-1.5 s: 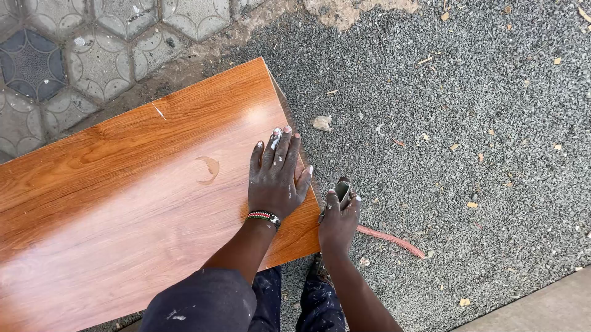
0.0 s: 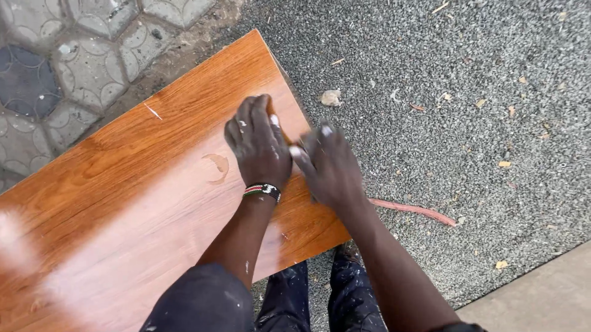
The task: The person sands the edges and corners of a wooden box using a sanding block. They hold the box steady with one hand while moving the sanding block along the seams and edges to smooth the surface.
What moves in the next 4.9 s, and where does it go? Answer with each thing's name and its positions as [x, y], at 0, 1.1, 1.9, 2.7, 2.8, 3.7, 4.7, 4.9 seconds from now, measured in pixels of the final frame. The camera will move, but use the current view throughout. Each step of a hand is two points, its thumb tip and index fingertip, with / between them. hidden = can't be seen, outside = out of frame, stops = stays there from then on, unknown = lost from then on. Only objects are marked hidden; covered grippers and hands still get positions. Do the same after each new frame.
folded dark sandpaper: [314, 152] [311, 146] [327, 172] [248, 36] [255, 41] [243, 34] [239, 25] [311, 156]
left hand: [272, 117]/[266, 96] [260, 114]/[256, 93] [221, 69]/[205, 47] [222, 61]/[204, 51] [219, 62]/[206, 51] [214, 66]/[208, 50] [220, 60]/[207, 46] [225, 63]/[210, 47]
right hand: [291, 151]/[307, 135] [298, 158]/[317, 129] [314, 170]/[333, 145] [235, 24]/[230, 16] [243, 45]/[242, 34] [224, 27]/outside [225, 15]/outside [299, 153]/[318, 119]

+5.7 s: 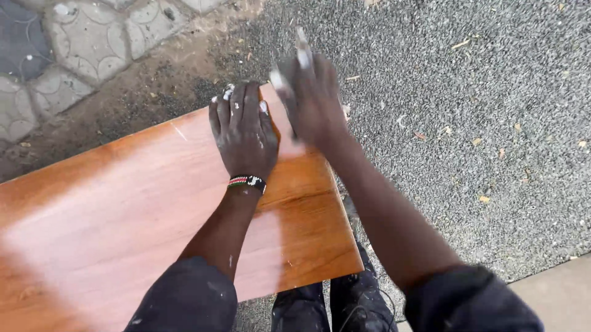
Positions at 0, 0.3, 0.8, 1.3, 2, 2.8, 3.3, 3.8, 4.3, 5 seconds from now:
folded dark sandpaper: [292, 92] [334, 203] [347, 234] [343, 231] [319, 179] [367, 291] [419, 297] [393, 290] [397, 285] [389, 278]
left hand: [260, 103]/[255, 82] [258, 115]/[246, 94] [296, 208]/[292, 187] [298, 207]/[299, 189] [301, 207]/[305, 190] [311, 213]/[301, 207] [414, 307]/[420, 285] [319, 160]/[281, 143] [350, 233]/[336, 215] [346, 232]/[336, 208]
right hand: [282, 84]/[300, 43] [323, 208]/[334, 177] [339, 244]/[348, 213] [332, 237]/[345, 210] [308, 181]/[311, 159] [352, 302]/[373, 258] [413, 295]/[436, 268] [391, 288]/[392, 267] [402, 279]/[394, 252] [404, 266]/[409, 260]

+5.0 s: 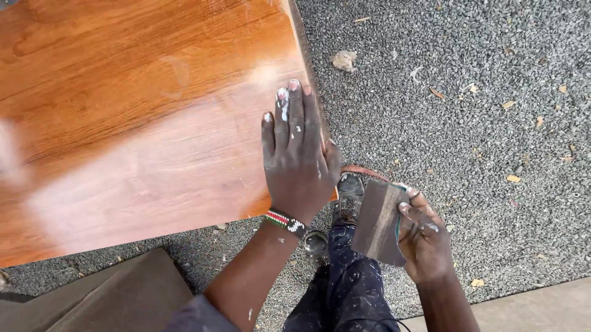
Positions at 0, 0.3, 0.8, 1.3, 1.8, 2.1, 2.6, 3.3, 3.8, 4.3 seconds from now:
folded dark sandpaper: [381, 222] [375, 212] [385, 206] [320, 123] outside [305, 39] [309, 59] [379, 79] [402, 185] [346, 208]
left hand: [325, 142]/[309, 91] [312, 27]/outside [333, 171]/[322, 130] outside outside outside outside outside [316, 114]/[319, 67] [306, 131]/[303, 99]
right hand: [402, 207]/[410, 201] [388, 200]/[373, 183] [388, 177]/[381, 160] [301, 120]/[319, 115] outside [293, 46]/[289, 32] [292, 58]/[302, 75] [377, 58]/[390, 51] [394, 178]/[405, 158] [332, 218]/[341, 191]

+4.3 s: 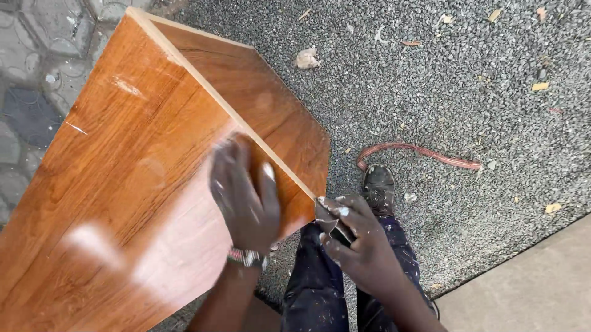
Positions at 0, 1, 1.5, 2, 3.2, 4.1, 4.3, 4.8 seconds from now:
folded dark sandpaper: [332, 221] [337, 223] [309, 198] [337, 225] [295, 187] [380, 204] [379, 207] [319, 210]
left hand: [265, 176]/[249, 152] [257, 148]/[219, 126] [258, 148]/[219, 125] [256, 149]/[220, 126] [251, 147]/[221, 126] [321, 202]/[276, 169] [321, 203]/[276, 166] [204, 100]/[172, 75]
right hand: [322, 236]/[323, 207] [326, 235]/[322, 205] [304, 213]/[297, 189] [322, 236]/[315, 211] [296, 209]/[291, 187] [366, 217]/[371, 188] [367, 225]/[373, 188] [315, 224]/[309, 196]

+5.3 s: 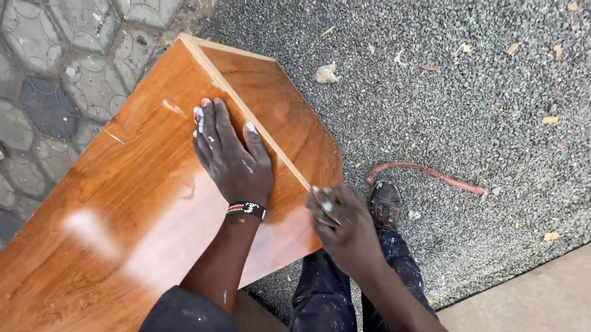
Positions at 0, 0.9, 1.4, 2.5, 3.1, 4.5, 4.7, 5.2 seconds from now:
folded dark sandpaper: [321, 208] [324, 216] [290, 172] [308, 190] [296, 177] [310, 191] [268, 143] [310, 193]
right hand: [321, 216]/[306, 200] [317, 213]/[311, 194] [294, 181]/[289, 170] [301, 193]/[297, 171] [299, 189]/[289, 174] [313, 198]/[304, 177] [275, 154]/[271, 139] [299, 195]/[297, 170]

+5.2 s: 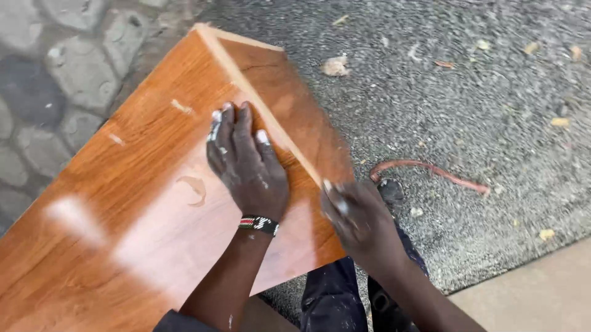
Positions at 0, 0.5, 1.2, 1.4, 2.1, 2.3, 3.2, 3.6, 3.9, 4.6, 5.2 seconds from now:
folded dark sandpaper: [335, 207] [343, 219] [414, 245] [417, 252] [360, 239] [373, 254] [408, 242] [377, 258] [375, 255] [362, 247] [367, 249]
left hand: [257, 132]/[245, 107] [256, 132]/[243, 106] [336, 196]/[336, 190] [404, 308]/[411, 302] [331, 213]/[304, 185] [330, 216]/[302, 186] [332, 217]/[302, 187] [329, 216]/[301, 185] [332, 217]/[301, 187] [333, 217]/[301, 186] [339, 217]/[300, 184]
right hand: [323, 208]/[321, 181] [333, 215]/[328, 196] [396, 256]/[406, 225] [402, 262]/[413, 235] [366, 247]/[359, 230] [368, 257]/[363, 236] [402, 253]/[389, 230] [367, 268]/[366, 237] [371, 258]/[367, 240] [372, 257]/[358, 238] [370, 252]/[362, 232]

